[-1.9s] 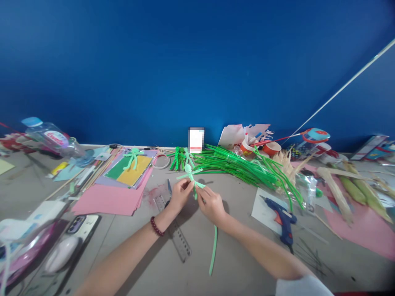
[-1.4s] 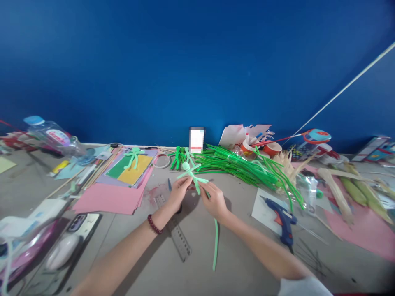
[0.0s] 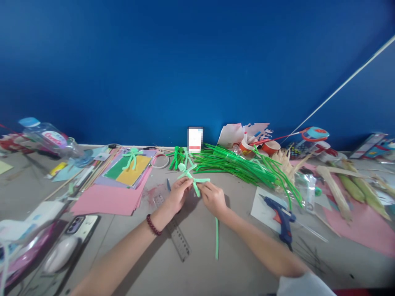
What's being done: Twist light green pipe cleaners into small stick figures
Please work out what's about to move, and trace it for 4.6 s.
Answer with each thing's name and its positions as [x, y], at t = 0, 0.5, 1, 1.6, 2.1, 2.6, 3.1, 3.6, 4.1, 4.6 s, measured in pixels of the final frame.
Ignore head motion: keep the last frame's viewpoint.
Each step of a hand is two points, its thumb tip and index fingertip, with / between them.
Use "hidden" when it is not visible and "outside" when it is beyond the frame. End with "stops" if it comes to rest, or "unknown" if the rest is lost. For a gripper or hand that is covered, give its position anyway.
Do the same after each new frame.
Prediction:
light green pipe cleaner stick figure: [189, 177] [194, 181] [190, 179] [198, 192] [197, 186] [198, 184] [197, 184] [196, 185] [195, 184] [195, 181]
left hand: [193, 181]/[192, 182] [197, 184]/[194, 188] [193, 183]/[194, 183] [198, 197]/[199, 197] [199, 189]/[197, 190] [196, 186]/[196, 187] [197, 187]/[194, 188] [196, 188]/[194, 191] [199, 187]/[195, 189] [195, 186]/[193, 188]
right hand: [202, 189]/[195, 187] [202, 181]/[200, 182] [203, 182]/[202, 191] [201, 202]/[200, 201] [198, 192]/[202, 192] [198, 189]/[201, 191] [197, 188]/[201, 191] [198, 190]/[199, 192] [200, 188]/[198, 188] [198, 186]/[200, 189]

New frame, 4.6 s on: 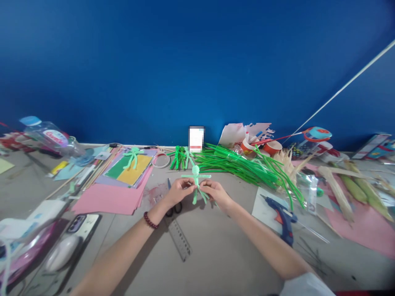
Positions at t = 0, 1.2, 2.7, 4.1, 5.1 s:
left hand: [196, 186]/[194, 188] [197, 184]/[197, 184] [201, 186]/[200, 185] [196, 186]/[197, 183] [196, 185]/[200, 182]

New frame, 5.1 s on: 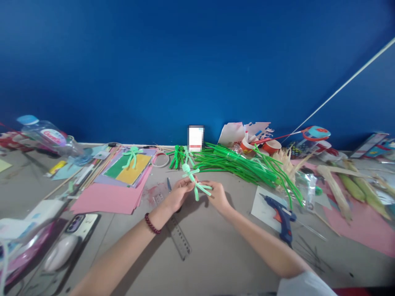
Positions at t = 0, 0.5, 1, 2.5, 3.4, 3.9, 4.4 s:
left hand: [196, 184]/[199, 181] [194, 188]/[193, 190] [195, 182]/[195, 185] [199, 185]/[195, 186] [193, 178]/[192, 180] [198, 182]/[197, 185] unknown
right hand: [201, 187]/[197, 188] [201, 183]/[200, 187] [204, 180]/[203, 182] [206, 179]/[206, 181] [208, 177]/[206, 179] [207, 180]/[205, 182] [197, 190]/[195, 196]

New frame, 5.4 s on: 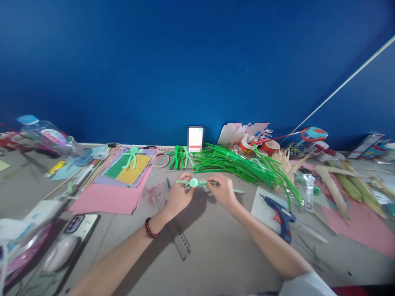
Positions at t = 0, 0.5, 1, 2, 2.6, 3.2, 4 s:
light green pipe cleaner stick figure: [196, 183] [190, 175] stops
right hand: [208, 181]/[204, 182] [207, 178]/[205, 179] [208, 177]/[206, 180] [203, 184]/[201, 188] [208, 179]/[206, 182] [202, 188]/[199, 194] [209, 175]/[207, 179]

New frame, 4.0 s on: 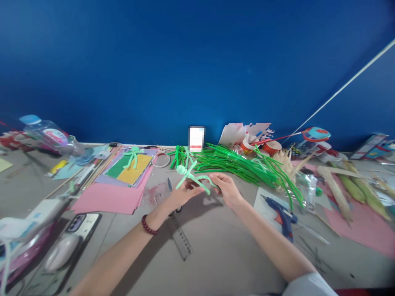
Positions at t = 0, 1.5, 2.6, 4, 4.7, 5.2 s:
light green pipe cleaner stick figure: [191, 177] [196, 185] [194, 183] [195, 186] [194, 184] [198, 190]
left hand: [202, 188]/[200, 184] [197, 186]/[200, 187] [197, 182]/[198, 184] [197, 183]/[200, 180] [193, 179]/[196, 181] [201, 189]/[204, 193]
right hand: [210, 175]/[208, 179] [205, 182]/[207, 178] [204, 186]/[200, 188] [206, 186]/[198, 184] [202, 187]/[199, 189] [208, 180]/[208, 184]

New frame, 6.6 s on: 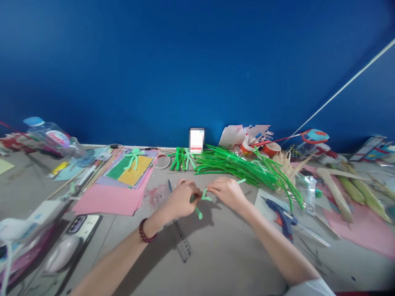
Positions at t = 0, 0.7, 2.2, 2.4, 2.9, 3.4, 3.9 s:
light green pipe cleaner stick figure: [197, 200] [194, 187] [193, 186] [196, 193] [199, 194] [195, 189] [195, 198]
left hand: [198, 198]/[202, 201] [199, 183]/[197, 185] [193, 180]/[194, 184] [201, 187]/[200, 194] [206, 191]/[206, 195] [195, 185]/[195, 189] [202, 191]/[201, 199]
right hand: [208, 188]/[206, 191] [205, 189]/[203, 192] [201, 191]/[200, 195] [205, 189]/[202, 193] [213, 179]/[209, 179] [205, 191]/[203, 195] [205, 189]/[203, 192]

